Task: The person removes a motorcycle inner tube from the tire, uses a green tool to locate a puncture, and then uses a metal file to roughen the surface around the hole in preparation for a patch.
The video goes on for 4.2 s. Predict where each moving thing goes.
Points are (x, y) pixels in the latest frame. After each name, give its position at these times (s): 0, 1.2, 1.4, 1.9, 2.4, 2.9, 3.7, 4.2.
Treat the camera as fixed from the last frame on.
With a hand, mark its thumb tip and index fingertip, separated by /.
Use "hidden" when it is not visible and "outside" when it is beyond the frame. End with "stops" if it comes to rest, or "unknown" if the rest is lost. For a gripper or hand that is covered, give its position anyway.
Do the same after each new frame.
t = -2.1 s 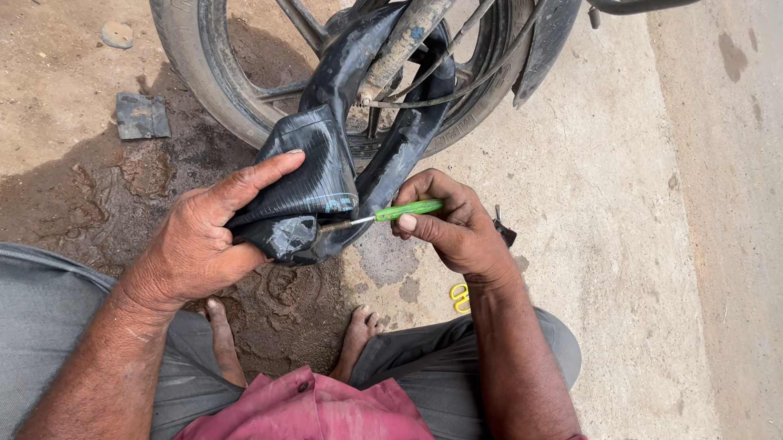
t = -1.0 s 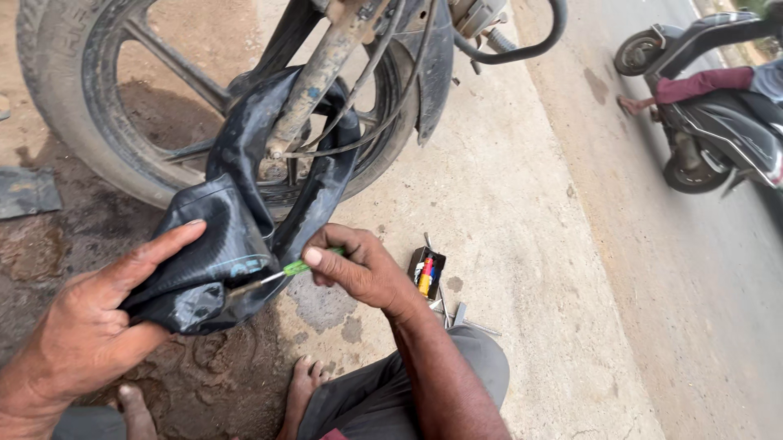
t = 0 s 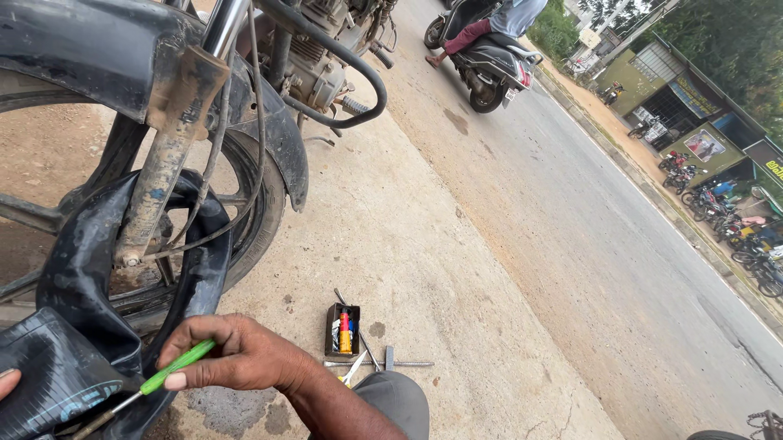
black rubber inner tube: (92, 342) (59, 370) (60, 370) (45, 364) (61, 362) (79, 361) (50, 385) (46, 397)
green-handled screwdriver tool: (159, 380) (170, 382) (155, 400) (127, 415) (126, 416) (140, 408) (369, 342) (354, 341)
left hand: (83, 389)/(71, 304) outside/(27, 370) outside/(23, 373) outside outside outside/(36, 377) outside outside/(232, 434)
right hand: (174, 380)/(169, 374) (169, 399)/(171, 379) (163, 399)/(169, 393) (141, 420)/(140, 410) (129, 428)/(139, 415) (158, 398)/(158, 402) (374, 340)/(370, 332) (354, 336)/(361, 327)

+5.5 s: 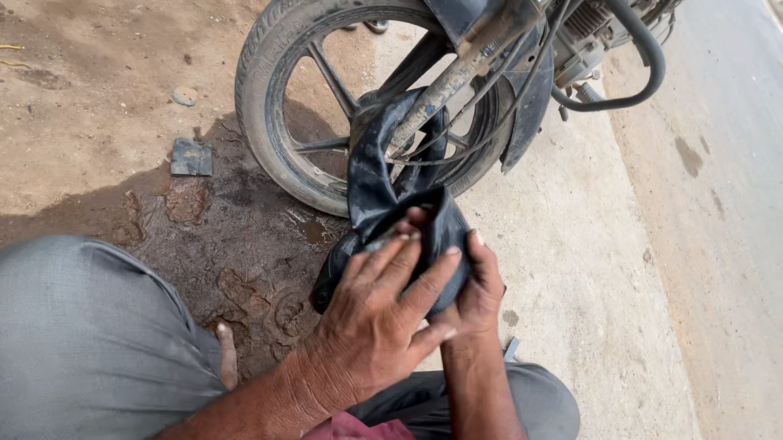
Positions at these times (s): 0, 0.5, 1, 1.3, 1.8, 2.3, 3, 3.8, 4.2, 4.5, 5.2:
black rubber inner tube: (398, 226) (447, 240) (414, 204) (489, 207) (422, 188) (489, 216) (377, 268) (356, 242) (426, 249) (412, 271) (339, 242)
thin wooden stick: hidden hidden hidden hidden hidden hidden (368, 264) (352, 243) (404, 231) (384, 238) (333, 255)
left hand: (444, 333)/(445, 251) (346, 173)/(360, 198) (409, 42)/(416, 64) (665, 101)/(547, 178) (424, 315)/(398, 305) (306, 282)/(364, 336) (234, 170)/(269, 164) (231, 148)/(258, 152) (310, 225)/(324, 281) (330, 255)/(337, 323) (291, 158)/(311, 177)
right hand: (477, 239)/(429, 225) (612, 343)/(527, 395) (434, 319)/(443, 322) (410, 272)/(411, 250) (467, 220)/(411, 191) (568, 183)/(544, 152) (532, 273)/(512, 259) (406, 266)/(399, 269) (463, 257)/(450, 259) (432, 282)/(429, 278) (387, 275)/(367, 276)

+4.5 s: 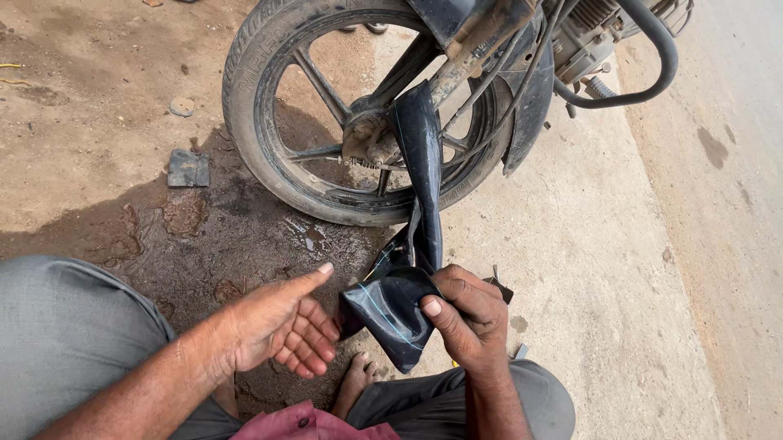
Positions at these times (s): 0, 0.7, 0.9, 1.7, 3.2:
black rubber inner tube: (401, 287) (325, 257) (333, 260) (355, 280) (355, 273)
thin wooden stick: (372, 252) (318, 271) (329, 273) (338, 274) (341, 268)
left hand: (320, 268)/(328, 340) (268, 172)/(292, 190) (279, 184)/(303, 187) (303, 241)/(325, 256) (309, 254)/(332, 256)
right hand: (422, 300)/(419, 295) (377, 291)/(359, 290) (378, 293)/(347, 286) (381, 300)/(369, 272) (377, 287)/(378, 286)

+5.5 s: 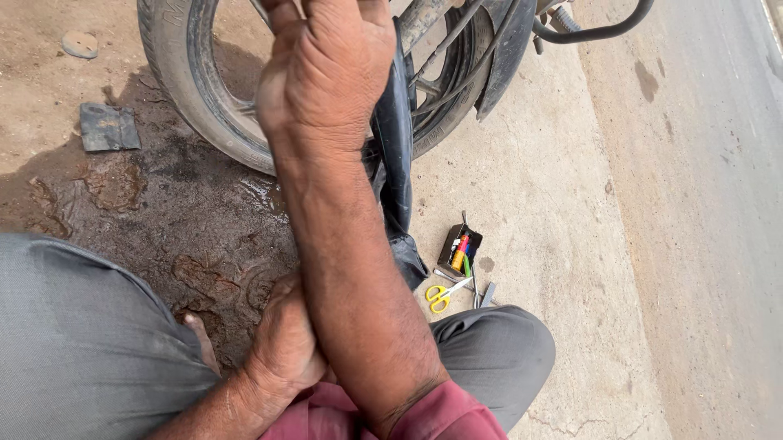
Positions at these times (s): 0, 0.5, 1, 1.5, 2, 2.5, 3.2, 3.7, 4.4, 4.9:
black rubber inner tube: (398, 226) (293, 224) (295, 230) (324, 235) (309, 224) (324, 231) (329, 237) (283, 241) (309, 198) (317, 212)
thin wooden stick: hidden hidden hidden hidden (399, 150) (426, 312) (432, 339) hidden hidden hidden
left hand: (320, 272)/(349, 264) (315, 252)/(321, 292) (316, 256)/(321, 298) (305, 253)/(328, 281) (295, 253)/(319, 291) (268, 260)/(326, 295) (256, 268)/(315, 236) (326, 292)/(307, 257) (298, 321)/(285, 293) unknown
right hand: outside (297, 5)/(302, 12) (275, 19)/(283, 13) (328, 24)/(336, 29) (396, 169)/(378, 184) (409, 284)/(393, 291) (457, 317)/(446, 318) (569, 254)/(570, 254) (476, 256)/(474, 259) (499, 348)/(499, 344)

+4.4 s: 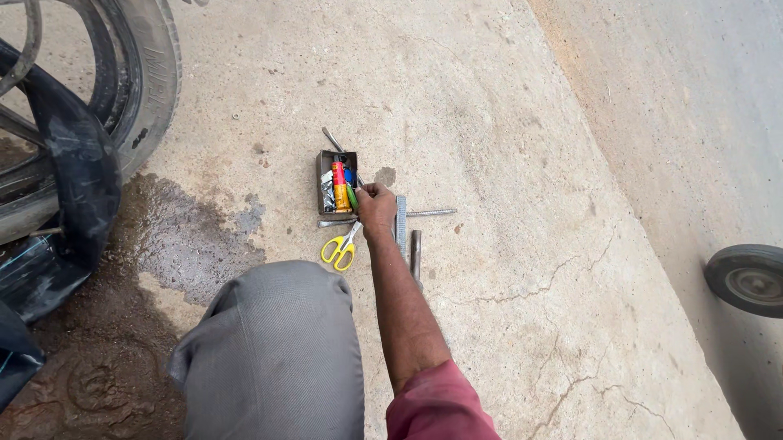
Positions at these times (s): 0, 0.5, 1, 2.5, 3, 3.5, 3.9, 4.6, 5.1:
black rubber inner tube: (55, 244) (15, 296) outside hidden outside outside outside outside outside
flat metal file: (401, 232) (401, 232) (398, 239) hidden hidden outside outside outside outside
right hand: (354, 179)/(355, 182) (433, 257)/(432, 253) (388, 269)/(397, 267) unknown

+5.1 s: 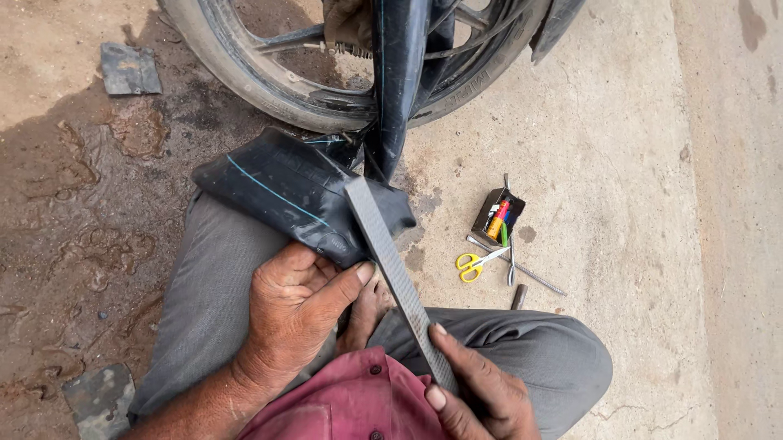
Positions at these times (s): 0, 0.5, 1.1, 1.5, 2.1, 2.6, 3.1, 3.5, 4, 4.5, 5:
black rubber inner tube: (312, 196) (311, 190) (323, 190) (323, 193) (320, 187) (320, 190) (320, 190) (319, 189) (323, 190) stops
flat metal file: (399, 284) (389, 280) (371, 207) (370, 216) (397, 254) (409, 277) (395, 275) (397, 278) (386, 248) (379, 200) (376, 193)
left hand: (363, 273)/(360, 259) (363, 271)/(365, 256) (366, 270)/(367, 252) (370, 275)/(372, 263) (362, 268)/(363, 250) (364, 272)/(367, 254) (369, 268)/(372, 254) stops
right hand: (422, 376)/(430, 316) (412, 370)/(421, 310) (404, 326)/(411, 272) (405, 341)/(410, 289) (419, 362)/(421, 300) (433, 376)/(436, 319) (419, 370)/(424, 312) (414, 369)/(418, 307) (409, 349)/(415, 294) (406, 324)/(414, 269) (404, 319)/(411, 264)

